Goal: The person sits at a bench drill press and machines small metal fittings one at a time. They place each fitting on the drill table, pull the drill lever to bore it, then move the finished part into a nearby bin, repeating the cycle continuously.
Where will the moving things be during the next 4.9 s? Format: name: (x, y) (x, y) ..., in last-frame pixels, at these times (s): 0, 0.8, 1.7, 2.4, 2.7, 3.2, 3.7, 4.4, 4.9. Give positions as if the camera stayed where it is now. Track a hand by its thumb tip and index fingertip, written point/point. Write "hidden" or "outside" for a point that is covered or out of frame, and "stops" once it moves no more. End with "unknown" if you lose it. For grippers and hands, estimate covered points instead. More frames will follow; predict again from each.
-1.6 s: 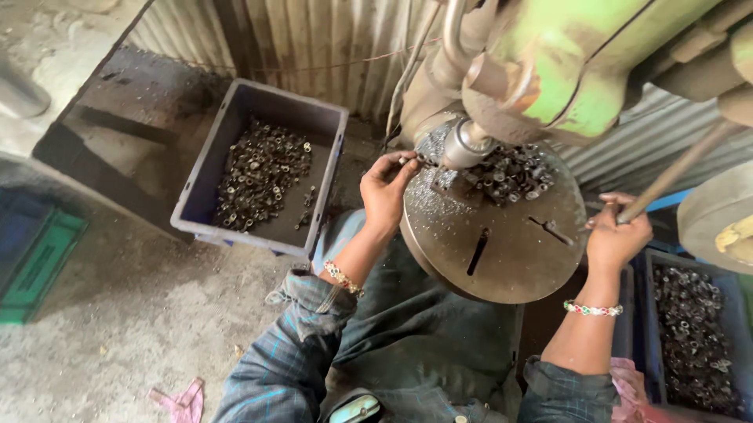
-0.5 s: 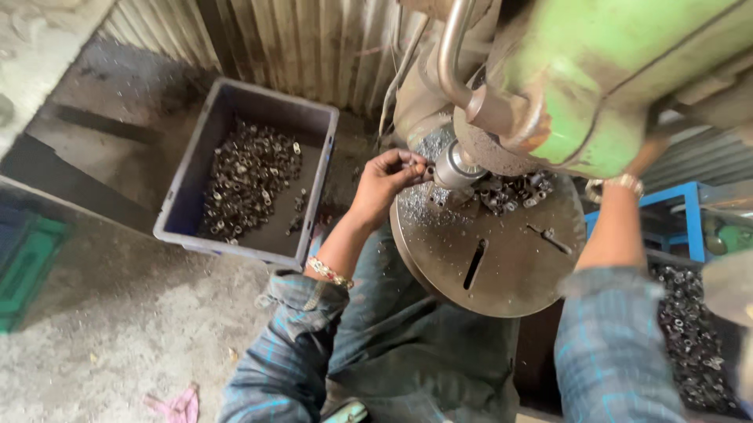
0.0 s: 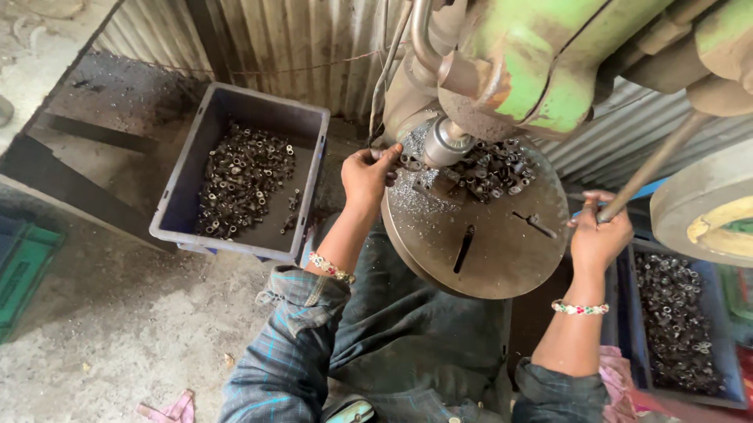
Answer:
drill press feed lever: (651, 168) hidden (611, 184) (615, 165) (619, 167) (633, 165) (596, 194) (645, 163) (656, 171)
small metal fitting: (406, 162) (418, 174) hidden hidden hidden hidden hidden hidden hidden
pile of small metal fittings: (492, 170) (492, 170) (492, 170) (475, 156) (473, 167) (470, 183) (475, 207) stops
small metal fitting: hidden hidden hidden hidden hidden hidden (499, 230) (399, 164) (409, 164)
left hand: (399, 147)/(394, 159) (415, 156)/(410, 169) (507, 257)/(515, 238) (522, 178)/(526, 154) (528, 195)/(533, 182) (500, 237)/(511, 229) (498, 245)/(495, 216) (385, 162)/(388, 155) (399, 163)/(400, 157)
right hand: (590, 197)/(590, 196) (595, 102)/(597, 99) (577, 177)/(595, 181) (576, 168)/(598, 162) (583, 166)/(602, 165) (582, 167)/(597, 176) (576, 175)/(600, 176) (576, 183)/(595, 190) (583, 187)/(602, 195)

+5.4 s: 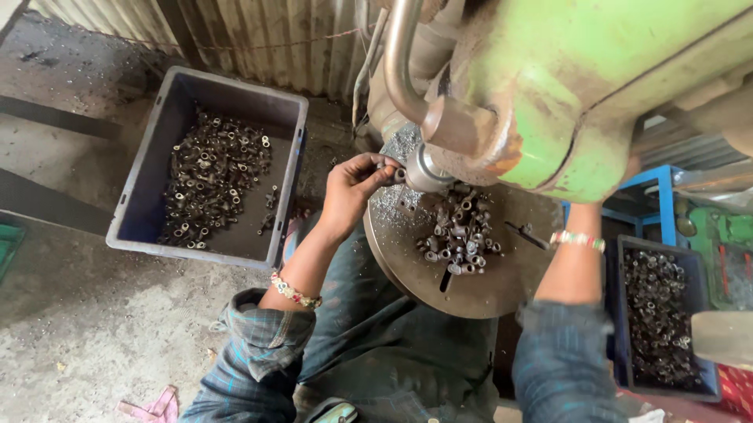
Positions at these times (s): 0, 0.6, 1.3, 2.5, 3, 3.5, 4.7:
drill press feed lever: (659, 136) (659, 171) hidden (606, 197) (650, 168) (656, 170) (646, 170)
small metal fitting: hidden hidden hidden hidden (374, 160) (402, 163) (378, 152)
left hand: (391, 169)/(396, 167) (372, 152)/(369, 162) (399, 156)/(389, 169) (429, 215)/(427, 198) (377, 167)/(371, 153) (390, 161)/(398, 154) (360, 140)/(359, 152)
right hand: (595, 127)/(602, 125) (593, 194)/(587, 191) (598, 129)/(593, 119) (588, 190)/(581, 188) (587, 197)/(582, 194) (590, 201)/(584, 196) (583, 195)/(579, 194)

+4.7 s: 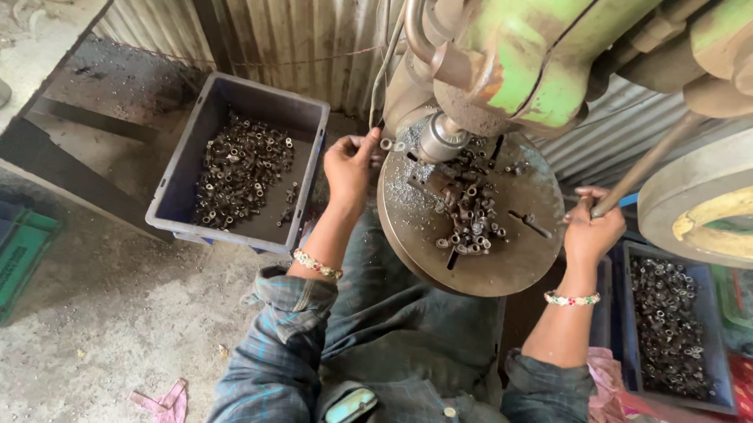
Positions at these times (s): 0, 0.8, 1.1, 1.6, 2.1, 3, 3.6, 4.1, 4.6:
drill press feed lever: (642, 168) (648, 151) (649, 154) (651, 160) (653, 166) (609, 196) (617, 190) (618, 195) (647, 170)
small metal fitting: (393, 146) (414, 163) (417, 169) (417, 165) (400, 174) (404, 182) hidden hidden hidden
small metal fitting: hidden hidden hidden hidden hidden hidden hidden (427, 216) (405, 163)
left hand: (377, 134)/(376, 146) (405, 150)/(397, 164) (412, 157)/(403, 169) (422, 147)/(409, 158) (381, 156)/(378, 172) (375, 180)/(379, 171) (458, 245)/(463, 230) (421, 211)/(410, 207) (395, 170)/(392, 157)
right hand: (585, 194)/(581, 192) (589, 161)/(589, 160) (597, 146)/(597, 143) (601, 88)/(597, 88) (579, 201)/(601, 201) (576, 188)/(591, 193) (581, 198)/(598, 191) (581, 201)/(597, 197) (579, 195)/(597, 200)

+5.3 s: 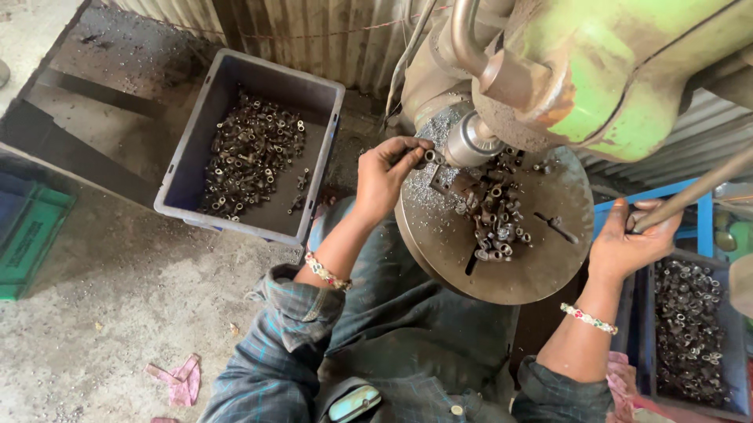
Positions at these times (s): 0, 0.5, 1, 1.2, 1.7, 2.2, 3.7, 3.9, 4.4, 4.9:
drill press feed lever: (694, 193) (686, 196) (679, 199) (677, 200) (692, 179) (697, 190) hidden (590, 209) (598, 203) hidden
small metal fitting: (431, 156) (452, 150) (450, 146) (424, 149) (430, 153) (440, 152) hidden hidden hidden hidden
left hand: (420, 154)/(425, 147) (441, 147)/(444, 140) (437, 144)/(440, 136) (406, 137)/(405, 143) (424, 130)/(410, 150) (430, 138)/(415, 153) (465, 270)/(472, 252) (459, 261)/(474, 247) (448, 244)/(451, 222) (444, 212)/(438, 205)
right hand: (619, 201)/(640, 206) (630, 155)/(640, 150) (633, 166)/(632, 162) (641, 191)/(638, 187) (631, 192)/(623, 185) (640, 193)/(631, 191) (579, 201)/(596, 195) (561, 199)/(584, 196) (580, 198)/(594, 193) (584, 207)/(607, 189)

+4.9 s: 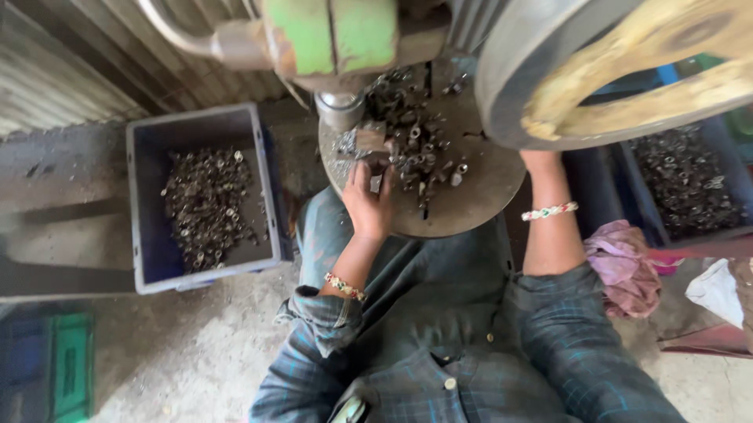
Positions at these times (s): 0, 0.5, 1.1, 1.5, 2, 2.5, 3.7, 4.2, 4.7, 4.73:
drill press feed lever: hidden hidden hidden (580, 39) (584, 39) (536, 1) (552, 7) (571, 67) (551, 35) (550, 34)
small metal fitting: (375, 182) (378, 208) (328, 136) (331, 133) (340, 140) (334, 139) (344, 144) (306, 128) hidden hidden
left hand: (386, 171)/(378, 167) (387, 208)/(377, 191) (326, 142)/(317, 130) (334, 138)/(326, 127) (328, 139)/(334, 131) (325, 136)/(325, 132) (334, 128)/(334, 136) (278, 122)/(288, 130) (421, 195)/(416, 181) (425, 196)/(421, 180)
right hand: (523, 100)/(535, 73) (526, 109)/(536, 84) (521, 95)/(534, 83) (527, 95)/(540, 92) (532, 73)/(545, 67) (512, 2)/outside outside (526, 82)/(528, 82) (511, 75)/(522, 62) (509, 74)/(522, 63)

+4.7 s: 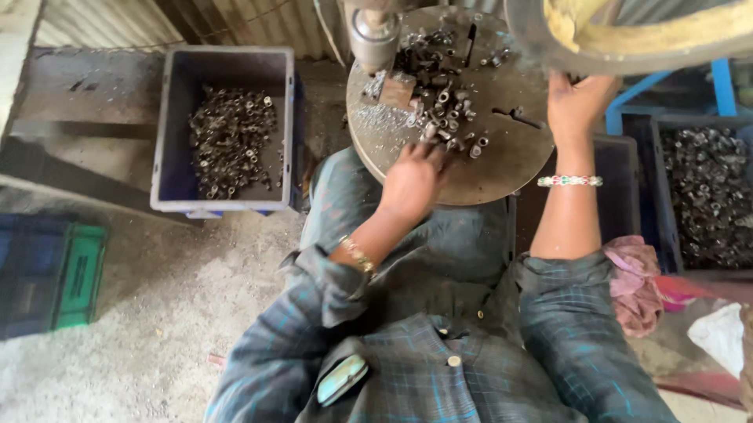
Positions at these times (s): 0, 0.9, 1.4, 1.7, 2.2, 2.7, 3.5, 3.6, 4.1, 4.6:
drill press feed lever: (606, 24) (593, 59) (654, 9) (653, 6) outside (598, 76) outside outside (588, 95) (606, 63)
small metal fitting: (440, 153) (347, 128) (358, 73) (372, 74) (370, 72) (366, 77) (370, 86) (368, 78) (217, 94) hidden
left hand: (441, 168)/(441, 151) (370, 122)/(361, 111) (357, 80)/(356, 71) (368, 74)/(373, 67) (367, 72)/(369, 69) (350, 65)/(350, 81) (370, 68)/(369, 84) (370, 63)/(369, 77) (305, 110)/(312, 107) (439, 132)/(439, 121)
right hand: (554, 61)/(569, 50) (566, 50)/(590, 55) (577, 63)/(600, 65) (579, 50)/(598, 55) outside (584, 60)/(577, 60) outside outside (577, 80)/(574, 76) (581, 66)/(577, 66)

